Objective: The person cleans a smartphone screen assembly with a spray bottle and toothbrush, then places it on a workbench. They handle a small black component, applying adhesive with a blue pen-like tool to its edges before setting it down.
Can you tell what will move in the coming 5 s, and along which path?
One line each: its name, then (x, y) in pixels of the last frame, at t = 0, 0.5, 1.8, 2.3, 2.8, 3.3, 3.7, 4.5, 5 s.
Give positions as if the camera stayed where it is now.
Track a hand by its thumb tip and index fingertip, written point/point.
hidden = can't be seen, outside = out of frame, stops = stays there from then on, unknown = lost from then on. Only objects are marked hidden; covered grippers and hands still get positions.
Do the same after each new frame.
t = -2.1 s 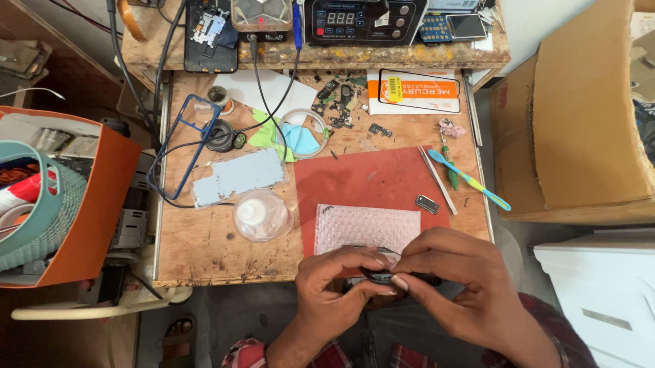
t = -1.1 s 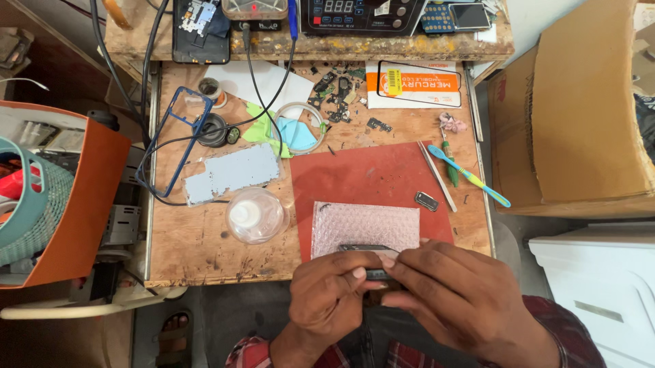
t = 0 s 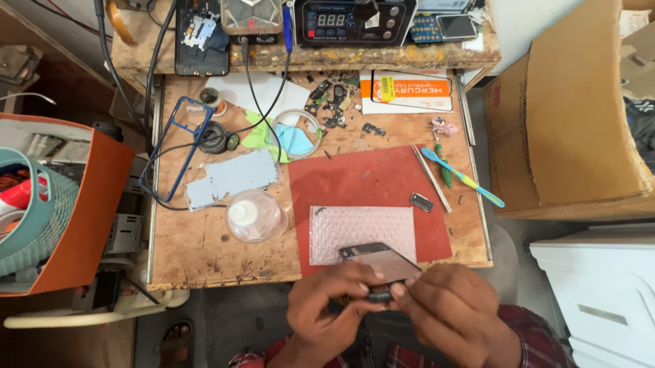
black smartphone with open back: (380, 269) (404, 274) (412, 323) (373, 312) (367, 328) (367, 334) stops
left hand: (378, 295)/(364, 284) (385, 355)/(403, 350) (400, 367)/(422, 288) (399, 301)/(376, 284) (382, 299)/(378, 295) (379, 298)/(374, 303) (380, 295)/(376, 299) (376, 293)/(371, 299) (366, 295)/(369, 306)
right hand: (397, 300)/(401, 288) (470, 337)/(484, 339) (483, 359)/(473, 342) (427, 299)/(408, 282) (398, 305)/(392, 305) (398, 305)/(388, 307) (390, 301)/(384, 301) (387, 299)/(384, 305) (392, 307)/(380, 302)

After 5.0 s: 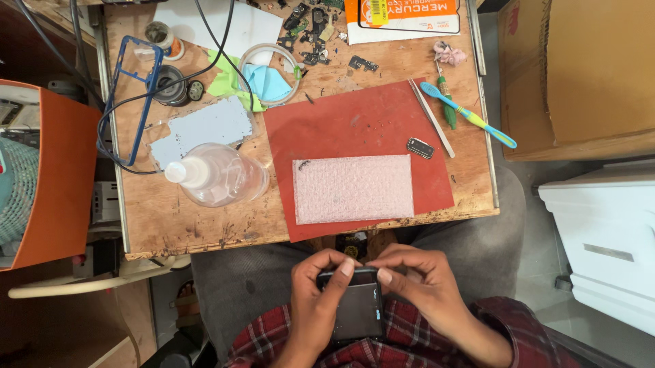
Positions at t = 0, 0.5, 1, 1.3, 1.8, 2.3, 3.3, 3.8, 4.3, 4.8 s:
black smartphone with open back: (355, 304) (359, 315) (371, 316) (373, 315) (385, 307) (363, 297) (362, 201) (353, 204) (345, 208) (342, 207)
left hand: (352, 263)/(357, 274) (363, 291)/(355, 307) (358, 283)/(359, 298) (365, 280)/(353, 300) (372, 307)/(371, 304) (372, 313)/(367, 294) (366, 209)/(369, 198) (339, 218)/(340, 209) (333, 217)/(326, 209) (321, 222)/(320, 207)
right hand: (382, 273)/(370, 268) (385, 300)/(380, 298) (395, 290)/(399, 293) (388, 294)/(389, 291) (406, 281)/(402, 278) (431, 313)/(415, 291) (394, 215)/(390, 199) (367, 219)/(365, 207) (370, 219)/(369, 203) (354, 218)/(356, 208)

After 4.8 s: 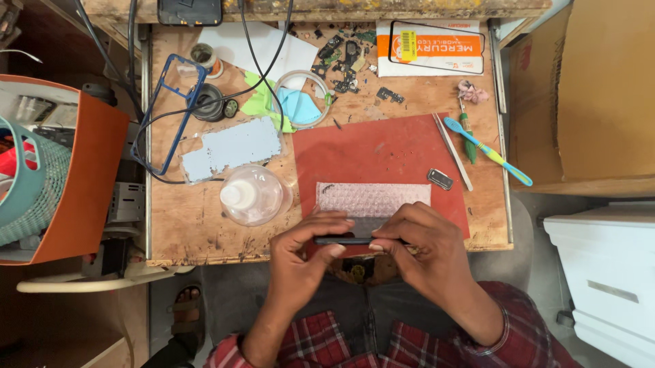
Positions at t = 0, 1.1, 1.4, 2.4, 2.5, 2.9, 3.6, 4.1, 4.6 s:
black smartphone with open back: (365, 232) (353, 231) (364, 248) (388, 279) (389, 281) (395, 291) (384, 283) (385, 280) (379, 271)
left hand: (344, 246)/(344, 231) (325, 240)/(333, 222) (324, 260)/(331, 249) (339, 302)/(344, 291) (340, 306)/(343, 295) (342, 326)/(347, 308) (328, 273)/(351, 244) (327, 263)/(345, 232) (369, 284)/(361, 234)
right hand: (377, 244)/(379, 235) (382, 244)/(374, 225) (399, 258)/(389, 240) (422, 287)/(419, 272) (424, 288)/(420, 274) (427, 293)/(427, 286) (407, 279)/(402, 269) (402, 271)/(396, 264) (401, 270)/(395, 254)

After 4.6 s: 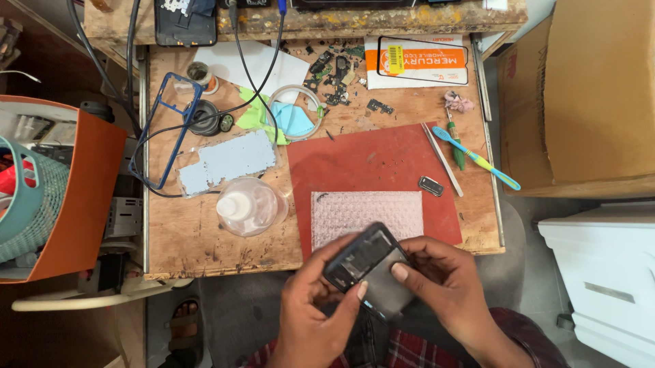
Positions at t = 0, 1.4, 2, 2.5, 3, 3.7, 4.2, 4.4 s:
black smartphone with open back: (375, 273) (363, 240) (371, 220) (370, 224) (376, 225) (370, 223) stops
blue and yellow toothbrush: (477, 158) (477, 158) (477, 158) (477, 158) (492, 155) (469, 158) stops
left hand: (365, 286)/(356, 236) (343, 250)/(306, 206) (358, 255)/(323, 199) (360, 261)/(349, 194) (359, 259)/(355, 198) (334, 272)/(313, 247) outside outside
right hand: (396, 272)/(391, 257) (398, 277)/(383, 223) (404, 248)/(403, 201) (484, 167)/(487, 147) (486, 148)/(491, 131) (424, 212)/(424, 204) (435, 207)/(432, 202) (438, 204)/(436, 200)

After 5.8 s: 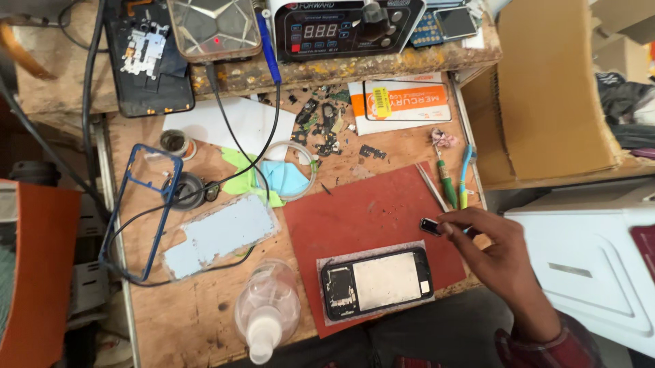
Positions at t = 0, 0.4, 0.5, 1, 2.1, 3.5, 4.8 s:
black smartphone with open back: (376, 282) (376, 282) (376, 282) (361, 277) (353, 280) stops
blue pen-like tool: hidden hidden hidden (519, 247) (504, 237) (433, 278) (436, 289)
right hand: (448, 227)/(443, 216) (488, 270)/(485, 236) (483, 313)/(473, 263) (528, 248)/(541, 221) (492, 248)/(555, 213) (418, 281)/(409, 261) (427, 302)/(407, 271)

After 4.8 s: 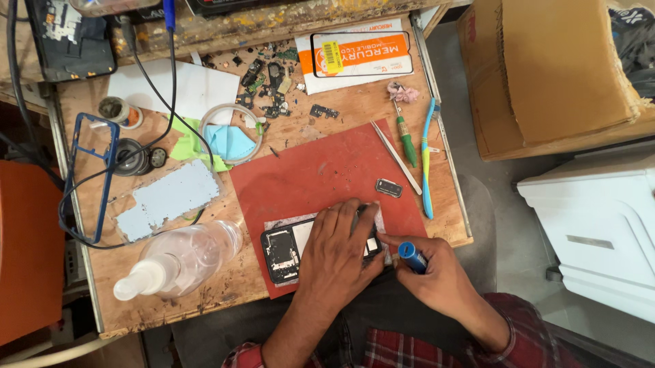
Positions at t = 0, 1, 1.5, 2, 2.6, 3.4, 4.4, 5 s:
blue pen-like tool: (410, 256) (448, 154) (438, 150) (482, 206) (451, 216) (468, 213) (464, 216) (489, 208)
left hand: (383, 256)/(373, 206) (380, 254)/(375, 218) (378, 253)/(375, 219) (379, 252)/(374, 216) (379, 252)/(375, 217) (383, 251)/(376, 218) (378, 246)/(374, 240) (386, 243)/(361, 197)
right hand: (401, 268)/(381, 238) (446, 147)/(526, 116) (439, 141)/(508, 112) (464, 202)/(562, 173) (427, 226)/(504, 184) (443, 214)/(531, 182) (443, 219)/(528, 184) (466, 207)/(563, 181)

